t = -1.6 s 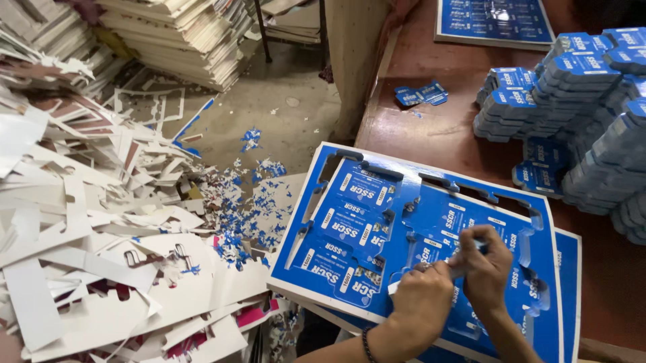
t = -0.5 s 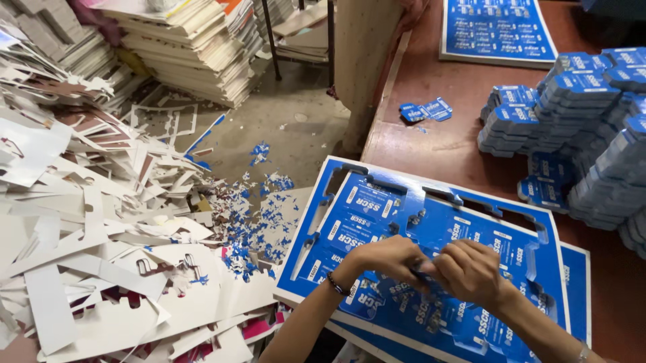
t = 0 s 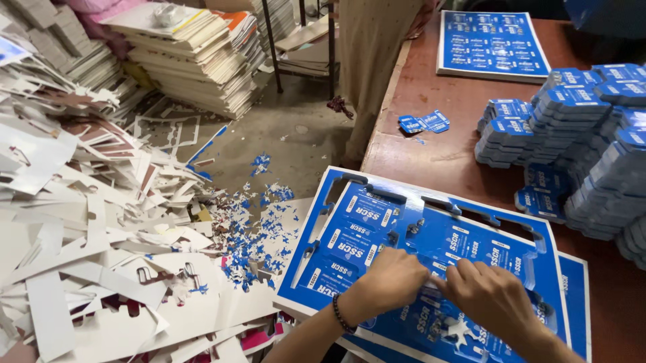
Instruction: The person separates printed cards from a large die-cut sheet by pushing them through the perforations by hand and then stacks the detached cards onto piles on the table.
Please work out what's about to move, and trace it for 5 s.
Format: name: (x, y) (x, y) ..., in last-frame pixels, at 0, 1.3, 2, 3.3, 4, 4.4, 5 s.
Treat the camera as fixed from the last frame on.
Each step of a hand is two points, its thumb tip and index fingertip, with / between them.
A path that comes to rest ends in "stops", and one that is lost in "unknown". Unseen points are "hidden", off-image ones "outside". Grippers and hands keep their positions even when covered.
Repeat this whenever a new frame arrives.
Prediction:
bundle of blue die-cut cards: (432, 279) (442, 269) (415, 255) (434, 196) (439, 198) (431, 214) (423, 192)
left hand: (410, 279)/(411, 282) (432, 286)/(438, 282) (417, 268)/(410, 265) (423, 212)/(436, 202) (444, 201)/(446, 194) (431, 203)/(443, 211) (422, 184)/(433, 184)
right hand: (436, 281)/(459, 283) (448, 287)/(470, 290) (403, 235)/(421, 231) (435, 237)/(428, 186) (445, 206)/(457, 202) (459, 214)/(457, 227) (433, 176)/(446, 137)

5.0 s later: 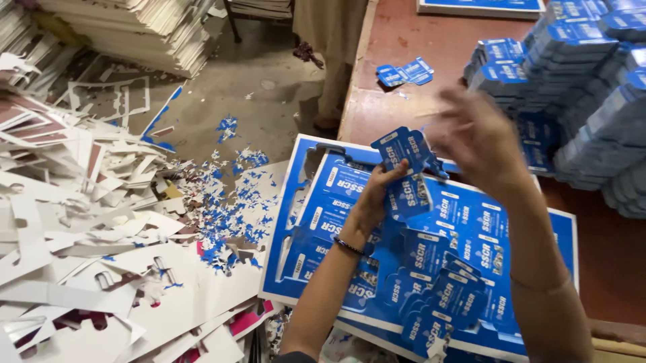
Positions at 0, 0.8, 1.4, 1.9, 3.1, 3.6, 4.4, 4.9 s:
bundle of blue die-cut cards: (406, 171) (403, 170) (398, 165) (384, 164) (388, 154) (390, 163) (396, 163) (396, 164)
few loose blue cards: (405, 74) (405, 74) (405, 74) (390, 104) hidden hidden hidden hidden
left hand: (405, 163)/(416, 160) (406, 168)/(418, 166) (400, 159)/(407, 159) (382, 152)/(393, 154) (347, 148)/(377, 139) (389, 149)/(393, 150) (399, 157)/(393, 145) (394, 153)/(391, 149)
right hand: (420, 161)/(434, 113) (426, 101)/(413, 110) (357, 61)/(361, 29) (368, 122)/(376, 106) (419, 189)/(416, 191) (420, 192)/(417, 192) (406, 191)/(410, 162) (421, 185)/(407, 176)

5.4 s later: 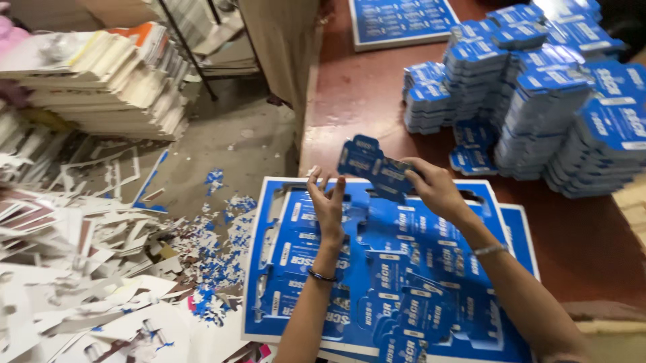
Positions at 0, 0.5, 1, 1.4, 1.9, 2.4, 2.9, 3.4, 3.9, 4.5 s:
bundle of blue die-cut cards: (376, 169) (405, 190) (447, 134) (464, 140) (475, 144) (483, 141) (483, 144) (486, 150) stops
left hand: (344, 177)/(323, 167) (376, 195)/(375, 177) (422, 146)/(423, 142) (451, 134)/(447, 137) (464, 146)/(450, 141) (481, 167)/(453, 119) (465, 171)/(466, 128) (429, 154)/(417, 126) (361, 232)/(349, 222) (374, 251)/(354, 230)
right hand: (407, 174)/(401, 164) (424, 166)/(428, 154) (394, 170)/(405, 148) (385, 180)/(391, 176) (384, 186)/(385, 177) (386, 184)/(385, 174) (388, 183)/(385, 176) (390, 187)/(391, 170) (396, 260)/(405, 242) (415, 275)/(410, 253)

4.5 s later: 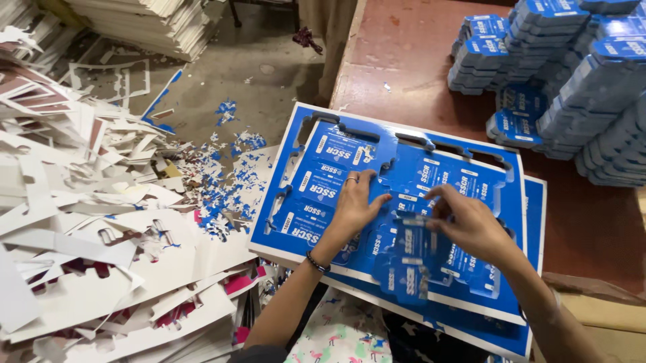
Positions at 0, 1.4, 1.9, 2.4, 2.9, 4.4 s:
bundle of blue die-cut cards: (412, 257) (398, 304) (486, 189) (454, 180) (451, 165) (432, 177)
blue die-cut sheet frame with cutouts: (396, 207) (388, 192) (395, 195) stops
left hand: (389, 195)/(373, 172) (386, 173)/(357, 152) (424, 185)/(393, 145) (440, 191)/(431, 164) (436, 177)/(427, 159) (444, 191)/(445, 170)
right hand: (429, 221)/(428, 201) (392, 257)/(416, 251) (532, 163)/(521, 175) (471, 207)/(481, 164) (472, 172)/(484, 141) (475, 164)/(454, 172)

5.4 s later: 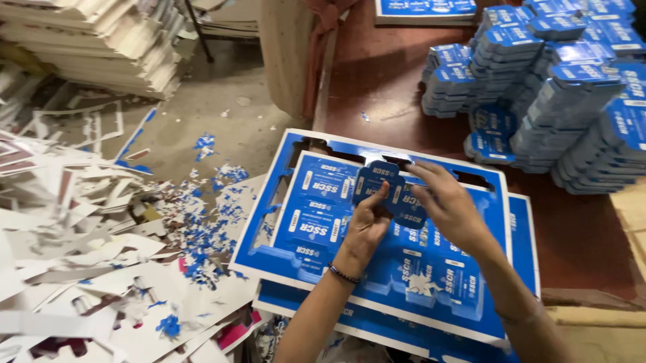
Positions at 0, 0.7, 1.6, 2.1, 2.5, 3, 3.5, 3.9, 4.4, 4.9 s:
bundle of blue die-cut cards: (392, 194) (407, 180) (459, 224) (489, 118) (483, 118) (485, 127) (485, 122) stops
blue die-cut sheet frame with cutouts: (378, 227) (378, 227) (378, 227) (378, 227) (378, 227) (378, 227) (378, 227) (372, 231) (559, 243) outside
left hand: (385, 185)/(385, 185) (410, 193)/(409, 187) (437, 215)/(416, 171) (409, 191)/(389, 172) (410, 192)/(391, 174) (412, 191)/(393, 172) (231, 197)/(225, 198) (245, 198)/(249, 189) (419, 188)/(420, 143) outside
right hand: (411, 187)/(407, 163) (440, 198)/(431, 194) (477, 234)/(469, 223) (485, 141)/(484, 141) (485, 138)/(483, 146) (495, 154)/(492, 157) (504, 213)/(499, 210) (495, 238)/(486, 239) outside unknown

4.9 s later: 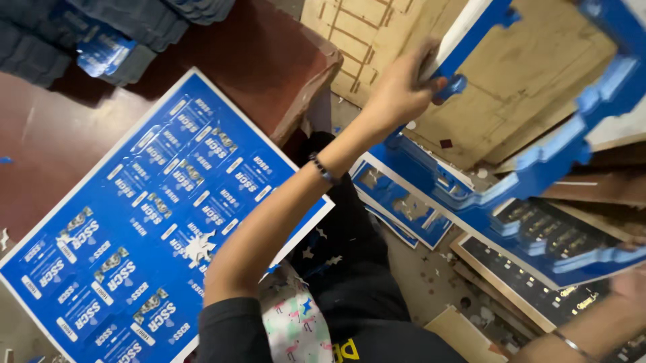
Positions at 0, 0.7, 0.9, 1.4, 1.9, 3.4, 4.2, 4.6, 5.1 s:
blue die-cut sheet frame with cutouts: (545, 141) (414, 206) (414, 206) hidden hidden hidden hidden hidden hidden
full blue printed card sheet: (161, 227) (161, 227) (210, 231) (238, 195) (224, 194) (220, 179) (243, 174) (247, 183) (244, 183)
bundle of blue cards with white backs: hidden hidden (70, 252) (70, 252) (70, 252) (8, 264) outside outside (9, 256)
left hand: (436, 86)/(435, 56) (168, 219)/(162, 180) (44, 314)/(26, 309) (130, 338)/(130, 334) (77, 298)/(69, 299) outside/(7, 214) (33, 195)/(50, 195) (37, 190)/(52, 193) (33, 195)/(51, 197)

